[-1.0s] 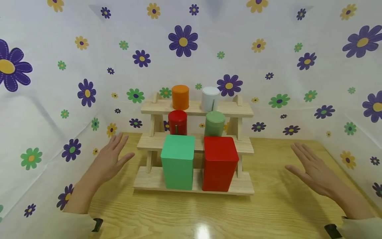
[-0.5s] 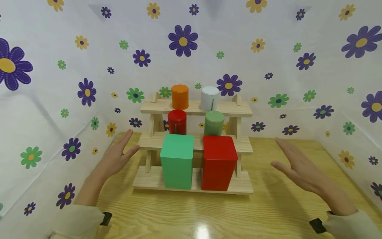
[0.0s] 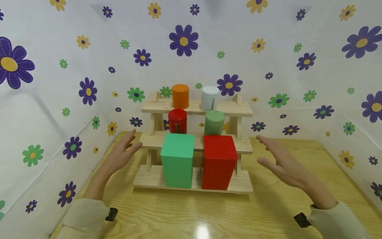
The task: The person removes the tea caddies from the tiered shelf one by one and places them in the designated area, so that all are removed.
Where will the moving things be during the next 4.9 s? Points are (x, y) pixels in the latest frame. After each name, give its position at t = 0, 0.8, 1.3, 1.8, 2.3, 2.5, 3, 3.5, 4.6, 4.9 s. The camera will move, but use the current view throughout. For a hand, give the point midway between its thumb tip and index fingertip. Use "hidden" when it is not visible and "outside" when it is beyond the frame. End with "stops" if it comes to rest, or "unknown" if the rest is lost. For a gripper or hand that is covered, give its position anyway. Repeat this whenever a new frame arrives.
red rectangular tea tin: (218, 162) (218, 162) (218, 162) (219, 162) (220, 163) (223, 163) (234, 166) (249, 166) (279, 161) (283, 158)
left hand: (142, 135) (149, 134) stops
right hand: (256, 146) (236, 144) (227, 146) (227, 147) (229, 148) (232, 149) (244, 150) (260, 150) (292, 146) (295, 143)

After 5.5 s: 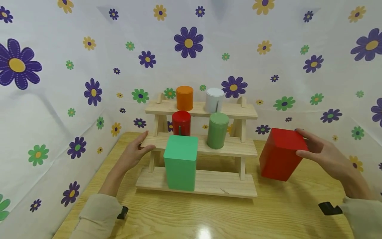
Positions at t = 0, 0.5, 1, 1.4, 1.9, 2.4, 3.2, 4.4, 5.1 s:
red rectangular tea tin: (282, 154) (277, 147) (272, 144) (268, 142) stops
right hand: (295, 139) (287, 132) (281, 128) (276, 127) (275, 128) (274, 129) (285, 124) (248, 148) (222, 150)

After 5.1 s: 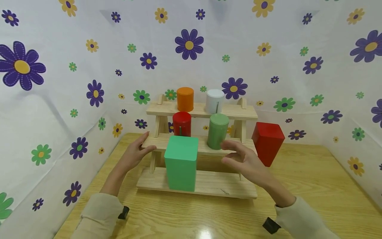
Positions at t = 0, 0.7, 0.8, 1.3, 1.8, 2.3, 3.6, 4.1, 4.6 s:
green rectangular tea tin: (181, 163) (181, 163) (181, 163) (181, 163) (182, 163) (182, 163) (213, 171) (244, 170) (276, 168)
right hand: (222, 150) (207, 147) (206, 147) (199, 146) (194, 147) (192, 147) (222, 151) (254, 149) (291, 145)

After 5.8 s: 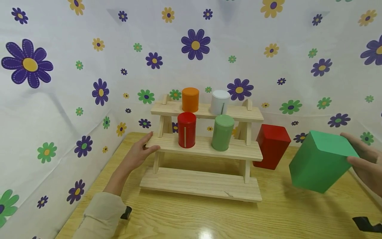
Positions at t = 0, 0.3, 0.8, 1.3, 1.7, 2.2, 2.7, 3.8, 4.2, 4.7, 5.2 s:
green rectangular tea tin: (321, 161) (317, 158) (312, 159) (304, 157) (300, 153) stops
right hand: (338, 143) (333, 143) (323, 143) (317, 140) (313, 139) (312, 137) (317, 135) (302, 134) (279, 134) (254, 130) (241, 129)

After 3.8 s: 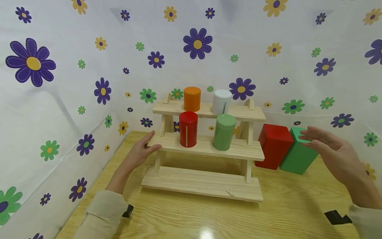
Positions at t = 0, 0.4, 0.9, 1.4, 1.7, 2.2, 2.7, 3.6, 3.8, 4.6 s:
pale green round tea tin: (224, 132) (224, 132) (224, 132) (224, 132) (224, 132) (224, 132) (224, 132) (229, 134) (234, 135) (260, 136)
right hand: (304, 134) (281, 134) (256, 130) (243, 129) (239, 128) (231, 127) (225, 125) (228, 126) (233, 126) (259, 127)

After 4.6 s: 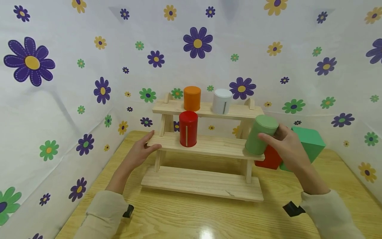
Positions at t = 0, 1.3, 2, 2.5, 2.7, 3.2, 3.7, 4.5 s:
pale green round tea tin: (261, 135) (294, 142) (285, 153) (278, 162) (277, 165) (274, 169) stops
right hand: (260, 127) (294, 134) (284, 146) (278, 155) (277, 158) (274, 162) (274, 163) (285, 150)

